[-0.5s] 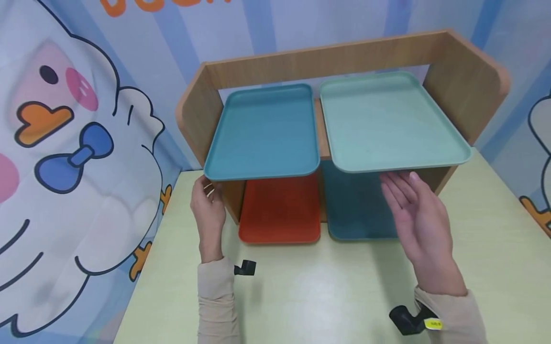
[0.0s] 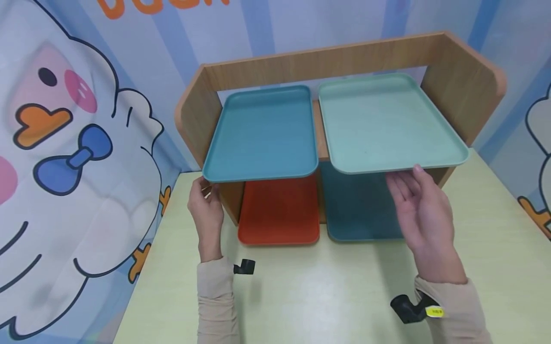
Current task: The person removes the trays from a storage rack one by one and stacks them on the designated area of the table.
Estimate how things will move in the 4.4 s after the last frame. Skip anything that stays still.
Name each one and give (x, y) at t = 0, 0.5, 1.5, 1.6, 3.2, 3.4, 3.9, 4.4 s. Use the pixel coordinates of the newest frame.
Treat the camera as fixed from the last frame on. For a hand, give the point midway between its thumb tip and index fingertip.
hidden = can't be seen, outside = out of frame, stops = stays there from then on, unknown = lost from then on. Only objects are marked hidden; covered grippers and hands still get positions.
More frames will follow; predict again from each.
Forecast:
large mint green tray: (382, 123) (381, 123) (384, 127) (385, 127) (384, 138) (385, 139) (380, 141) (374, 146)
right hand: (400, 164) (400, 161) (403, 164) (403, 166) (414, 181) (415, 182) (419, 183) (424, 184)

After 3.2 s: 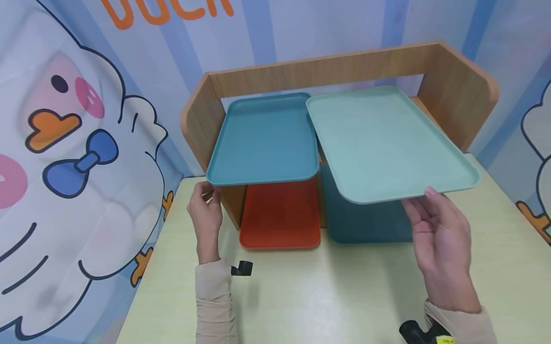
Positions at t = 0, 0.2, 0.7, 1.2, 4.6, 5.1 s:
large mint green tray: (383, 142) (383, 143) (379, 145) (373, 150) hidden (333, 250)

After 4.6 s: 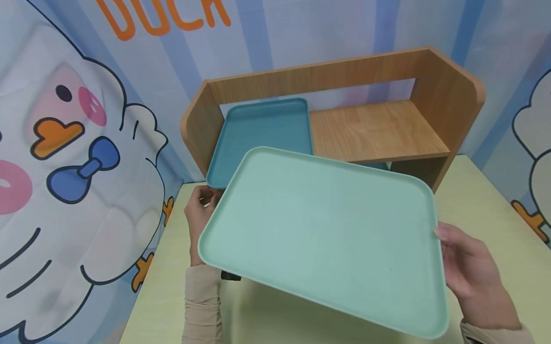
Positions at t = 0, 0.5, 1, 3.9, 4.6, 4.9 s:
large mint green tray: hidden (331, 250) (328, 262) hidden (325, 306) (323, 307)

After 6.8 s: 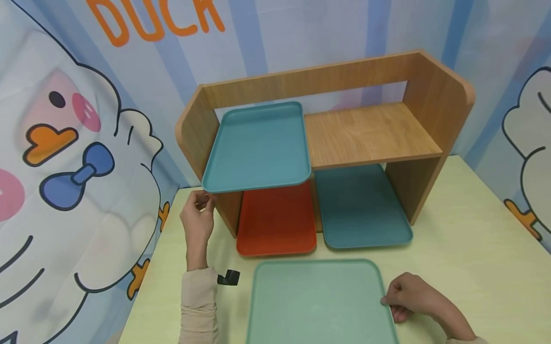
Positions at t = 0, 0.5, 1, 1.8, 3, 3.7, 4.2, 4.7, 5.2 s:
right hand: (377, 294) (377, 294) (376, 293) (366, 243) (346, 206) (329, 197) (315, 192) (301, 190) (291, 193)

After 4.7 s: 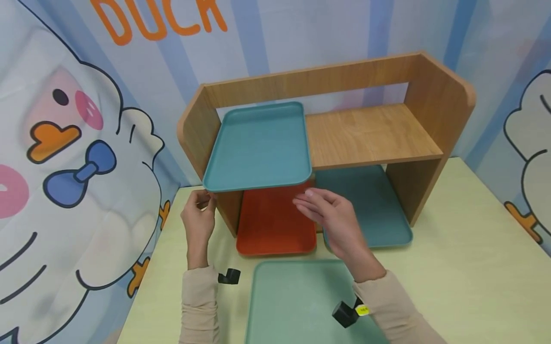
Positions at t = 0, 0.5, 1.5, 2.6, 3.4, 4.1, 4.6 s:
teal blue tray: (260, 145) (260, 145) (261, 145) (262, 153) (268, 165) (278, 177) (283, 187)
right hand: (302, 190) (292, 192) (286, 177) (290, 186) (309, 197) (330, 207) (347, 216)

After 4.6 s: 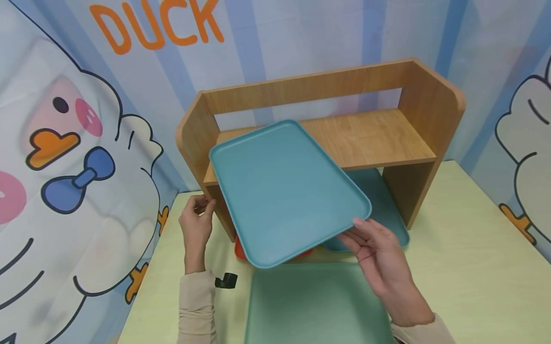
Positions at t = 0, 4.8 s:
teal blue tray: (282, 188) (319, 308)
right hand: (345, 214) (375, 266)

